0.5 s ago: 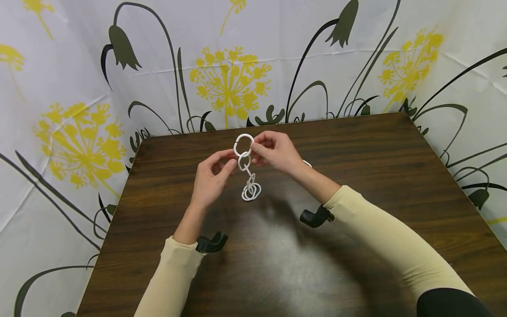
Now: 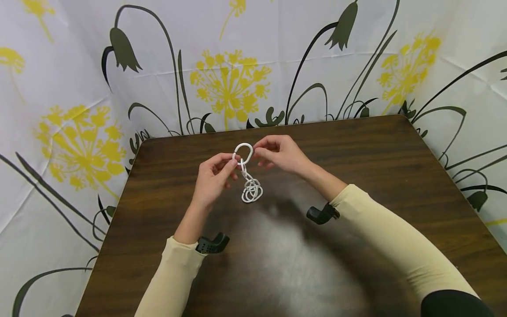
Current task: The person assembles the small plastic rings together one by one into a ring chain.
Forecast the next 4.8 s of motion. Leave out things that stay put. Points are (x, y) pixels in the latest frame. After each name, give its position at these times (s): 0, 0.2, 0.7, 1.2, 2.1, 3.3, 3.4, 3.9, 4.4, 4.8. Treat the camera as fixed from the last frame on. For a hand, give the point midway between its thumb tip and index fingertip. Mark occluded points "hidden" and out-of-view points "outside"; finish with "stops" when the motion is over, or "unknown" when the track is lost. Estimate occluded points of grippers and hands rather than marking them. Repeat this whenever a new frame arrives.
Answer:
white plastic ring: (305, 168) (305, 168) (302, 168) (304, 171) (265, 137) (249, 154) (251, 153) (251, 145) (243, 148) (243, 152)
right hand: (246, 152) (262, 152) (292, 163) (294, 166) (258, 135) (243, 150) (244, 149) (246, 144) (241, 150) (242, 153)

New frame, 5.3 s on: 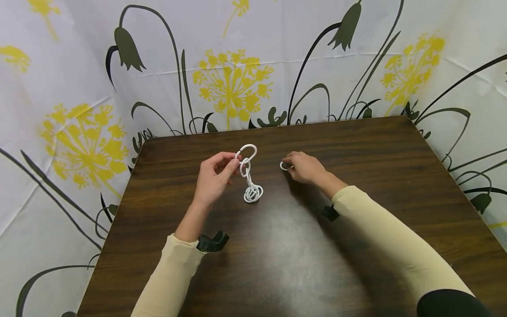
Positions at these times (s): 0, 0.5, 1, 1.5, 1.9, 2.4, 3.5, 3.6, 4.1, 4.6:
white plastic ring chain: (250, 183) (250, 184) (251, 184) (251, 184) (251, 185) (252, 185) (253, 182) (253, 182) (268, 182) (277, 185)
white plastic ring: (247, 152) (248, 156) (248, 157) (248, 157) (251, 162) (252, 157) (253, 160) (254, 160) (275, 157) (291, 161)
white plastic ring: (287, 165) (289, 169) (284, 165) (265, 137) (252, 144) (251, 150) (266, 149) (266, 149) (280, 145) (298, 150)
left hand: (231, 159) (231, 161) (231, 162) (231, 161) (232, 163) (234, 163) (236, 165) (238, 165) (239, 193) (241, 200)
right hand: (275, 165) (282, 171) (277, 166) (255, 137) (245, 140) (245, 148) (257, 146) (258, 145) (272, 141) (289, 146)

